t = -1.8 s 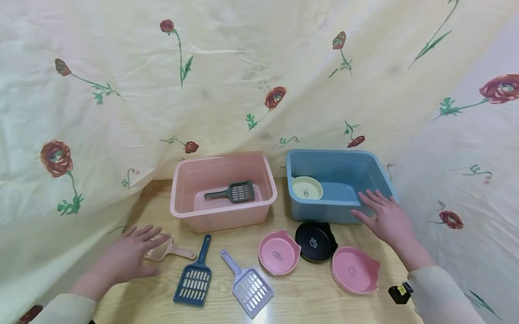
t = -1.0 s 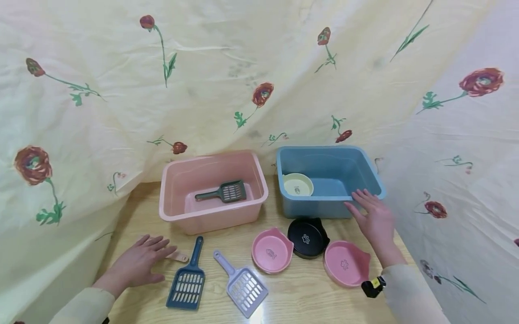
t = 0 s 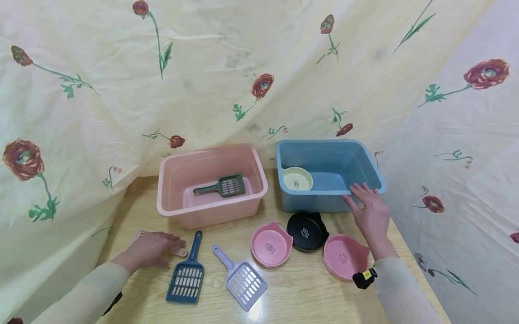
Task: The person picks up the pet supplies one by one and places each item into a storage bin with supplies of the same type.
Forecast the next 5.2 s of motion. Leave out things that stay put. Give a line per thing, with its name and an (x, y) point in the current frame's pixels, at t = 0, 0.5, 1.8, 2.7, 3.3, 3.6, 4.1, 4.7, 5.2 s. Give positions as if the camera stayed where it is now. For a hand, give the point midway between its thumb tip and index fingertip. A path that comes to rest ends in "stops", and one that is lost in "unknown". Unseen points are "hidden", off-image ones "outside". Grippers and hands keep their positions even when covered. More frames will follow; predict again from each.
light pink litter scoop: (143, 234) (142, 237) (173, 239) (205, 169) (210, 178) (198, 188) (200, 188) (208, 199) (208, 199)
left hand: (185, 257) (184, 256) (199, 244) (238, 170) (222, 153) (216, 163) (212, 168) (213, 170) (206, 205)

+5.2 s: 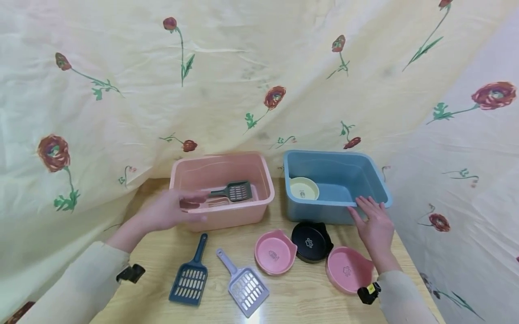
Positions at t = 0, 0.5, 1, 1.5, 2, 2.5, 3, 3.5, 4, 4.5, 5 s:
dark blue litter scoop: (192, 275) (192, 275) (192, 275) (192, 274) (195, 274) (195, 274) (197, 274) (197, 274) (198, 272) (206, 269) (231, 253)
left hand: (216, 207) (208, 245) (207, 248) (211, 254) (201, 259) (199, 258) (194, 265) (193, 267) (194, 266) (202, 262) (226, 245)

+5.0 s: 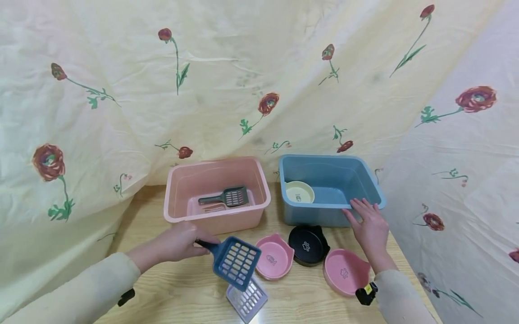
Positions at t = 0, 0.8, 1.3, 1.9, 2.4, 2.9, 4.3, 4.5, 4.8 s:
dark blue litter scoop: (228, 257) (233, 165) (216, 151) (218, 166) (221, 178) (235, 196) stops
left hand: (223, 249) (234, 179) (223, 165) (220, 178) (219, 189) (220, 185) (236, 255) (235, 260) (236, 267)

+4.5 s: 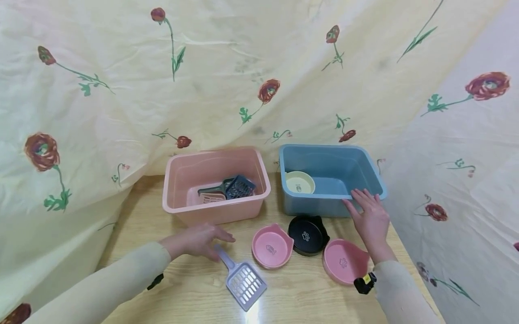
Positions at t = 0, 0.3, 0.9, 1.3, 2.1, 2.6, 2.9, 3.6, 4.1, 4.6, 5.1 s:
lavender litter scoop: (242, 279) (242, 279) (241, 278) (243, 274) (245, 269) (254, 231) (253, 192) (225, 140) (219, 145) (225, 160) (229, 183)
left hand: (235, 252) (236, 258) (237, 265) (238, 266) (238, 261) (247, 228) (246, 199) (231, 156) (227, 159) (227, 174) (224, 177)

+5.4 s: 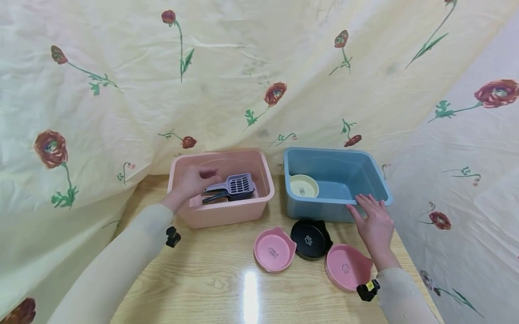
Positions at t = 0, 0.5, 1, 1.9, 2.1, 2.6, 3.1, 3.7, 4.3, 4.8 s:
left hand: (228, 174) (208, 180) (202, 196) (199, 200) (200, 203) (199, 208) stops
right hand: (361, 201) (361, 201) (360, 201) (361, 201) (361, 201) (360, 201) (359, 203) (311, 219) (287, 227) (279, 229)

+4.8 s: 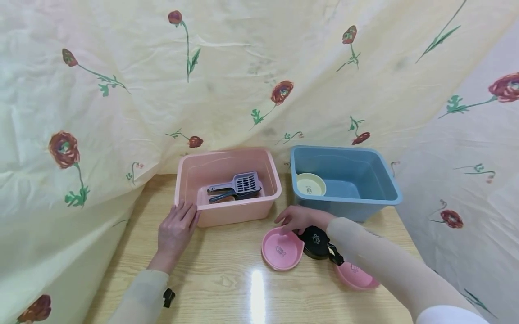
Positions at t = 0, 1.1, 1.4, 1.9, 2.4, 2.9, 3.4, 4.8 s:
pink cat-ear pet bowl: (281, 249) (279, 253) (278, 254) (277, 255) (274, 261) (284, 253) (304, 221) hidden
right hand: (286, 228) (283, 236) (283, 236) (283, 235) (280, 240) (288, 230) (307, 197) unknown

